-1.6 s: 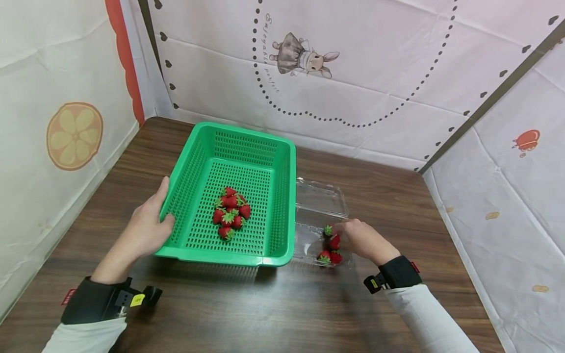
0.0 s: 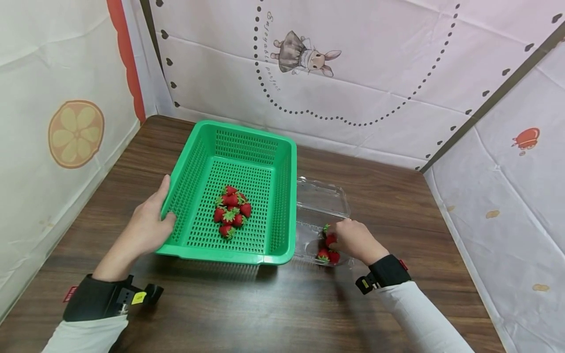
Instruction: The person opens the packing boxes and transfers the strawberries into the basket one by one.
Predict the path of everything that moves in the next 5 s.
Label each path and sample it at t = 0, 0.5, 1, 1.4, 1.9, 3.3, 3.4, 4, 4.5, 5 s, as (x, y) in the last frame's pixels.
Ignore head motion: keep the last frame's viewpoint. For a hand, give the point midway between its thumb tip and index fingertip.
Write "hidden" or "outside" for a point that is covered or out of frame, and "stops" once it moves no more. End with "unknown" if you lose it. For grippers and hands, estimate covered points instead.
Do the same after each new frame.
red strawberry: (330, 239) (331, 238) (329, 234) (327, 229) (322, 217) (284, 200) (281, 201) (265, 201) (257, 202) (248, 205)
right hand: (318, 245) (317, 242) (315, 237) (312, 231) (309, 219) (273, 201) (269, 201) (256, 200) (246, 201) (237, 204)

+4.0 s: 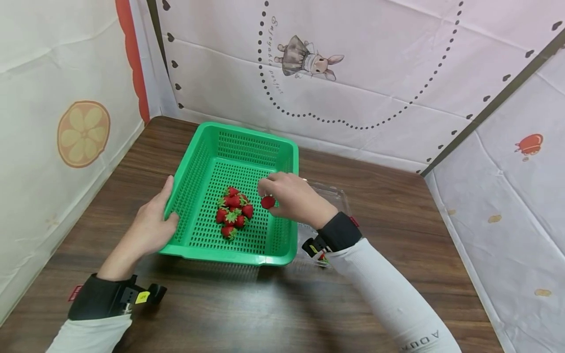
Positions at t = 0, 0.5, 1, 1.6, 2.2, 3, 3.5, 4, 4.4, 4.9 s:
red strawberry: (267, 202) (260, 203) (251, 206) (240, 210) (238, 211) (240, 209) (245, 211) stops
right hand: (258, 201) (249, 202) (240, 205) (230, 211) (230, 211) (227, 210) (230, 205) (237, 206) (248, 207) (263, 209)

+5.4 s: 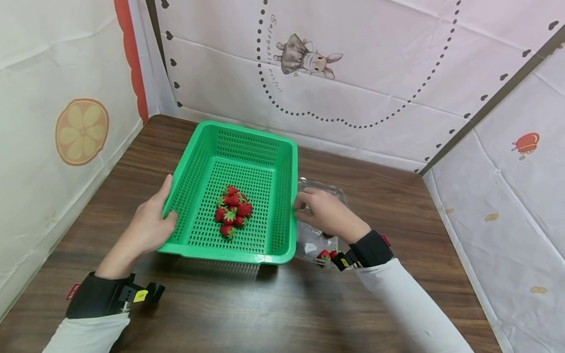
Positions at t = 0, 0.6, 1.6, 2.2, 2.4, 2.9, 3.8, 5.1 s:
red strawberry: (328, 234) (328, 234) (330, 230) (324, 237) (323, 237) (324, 234) (318, 220) (283, 201)
right hand: (287, 213) (307, 221) (320, 231) (312, 237) (309, 240) (308, 237) (302, 224) (270, 204)

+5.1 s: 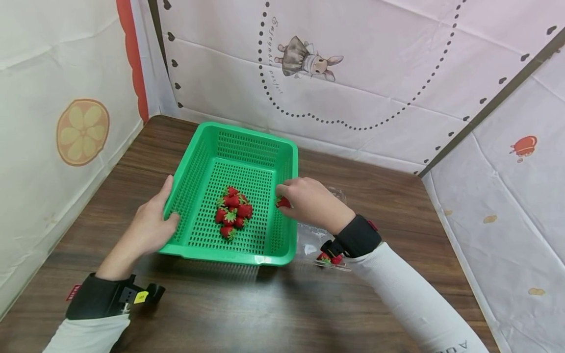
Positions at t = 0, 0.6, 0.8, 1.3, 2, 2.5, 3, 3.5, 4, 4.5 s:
red strawberry: (283, 202) (260, 202) (254, 203) (236, 206) (229, 207) hidden hidden hidden (251, 195) (251, 195)
right hand: (271, 205) (249, 204) (244, 205) (228, 208) (216, 214) (230, 209) (241, 206) (240, 205) (239, 206) (261, 210)

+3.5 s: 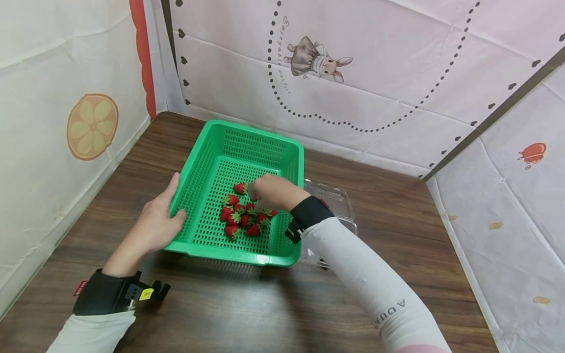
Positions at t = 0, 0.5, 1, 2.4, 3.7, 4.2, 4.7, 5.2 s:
right hand: (246, 204) (246, 205) (267, 209) (317, 240) (316, 254) (312, 256) stops

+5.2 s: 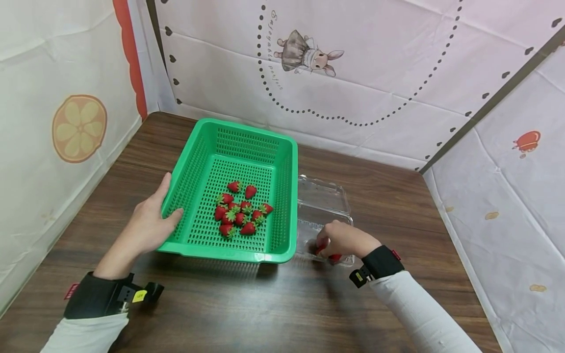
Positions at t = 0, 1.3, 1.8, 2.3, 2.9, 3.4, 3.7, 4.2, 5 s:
red strawberry: (320, 248) (320, 228) (316, 222) (310, 210) (283, 202) (267, 201) (260, 199) (248, 196) (241, 195)
right hand: (306, 252) (304, 235) (301, 227) (296, 215) (269, 207) (255, 206) (253, 200) (238, 203) (232, 200)

